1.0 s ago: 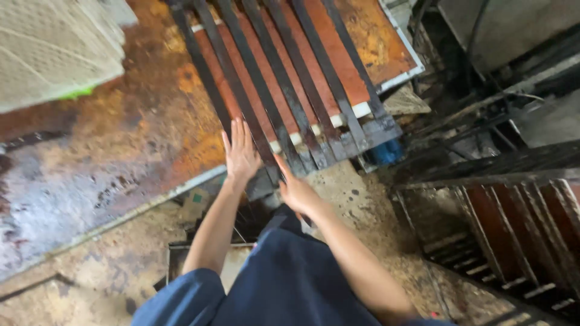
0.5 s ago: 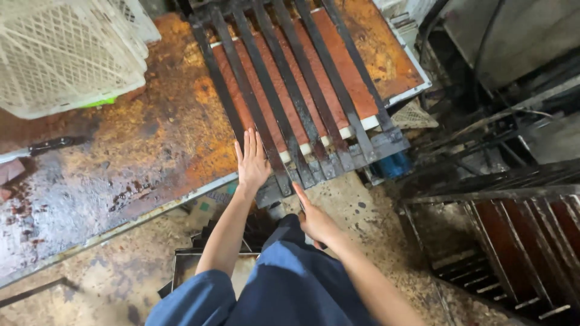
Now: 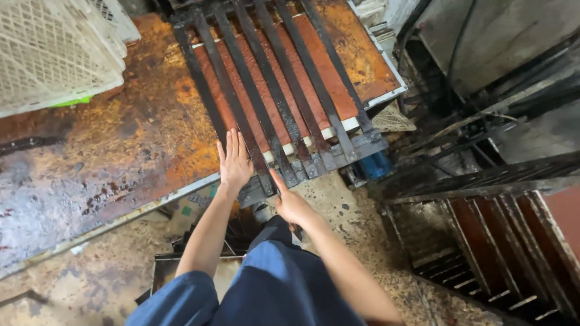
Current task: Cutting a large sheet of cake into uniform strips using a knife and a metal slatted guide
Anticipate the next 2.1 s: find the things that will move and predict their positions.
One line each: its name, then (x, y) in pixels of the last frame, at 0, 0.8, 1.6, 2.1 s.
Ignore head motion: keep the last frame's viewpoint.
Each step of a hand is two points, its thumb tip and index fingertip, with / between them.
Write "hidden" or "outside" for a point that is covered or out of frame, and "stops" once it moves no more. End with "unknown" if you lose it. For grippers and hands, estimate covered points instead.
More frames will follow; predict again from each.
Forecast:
long knife with black handle: (275, 187) (350, 190) (413, 130) (364, 51)
metal slatted cutting guide: (270, 95) (277, 91) outside outside
left hand: (251, 163)/(241, 133) (292, 191)/(300, 159) outside (362, 83)/(360, 73)
right hand: (278, 205)/(270, 171) (351, 221)/(355, 197) (394, 151)/(401, 145) (369, 82)/(373, 65)

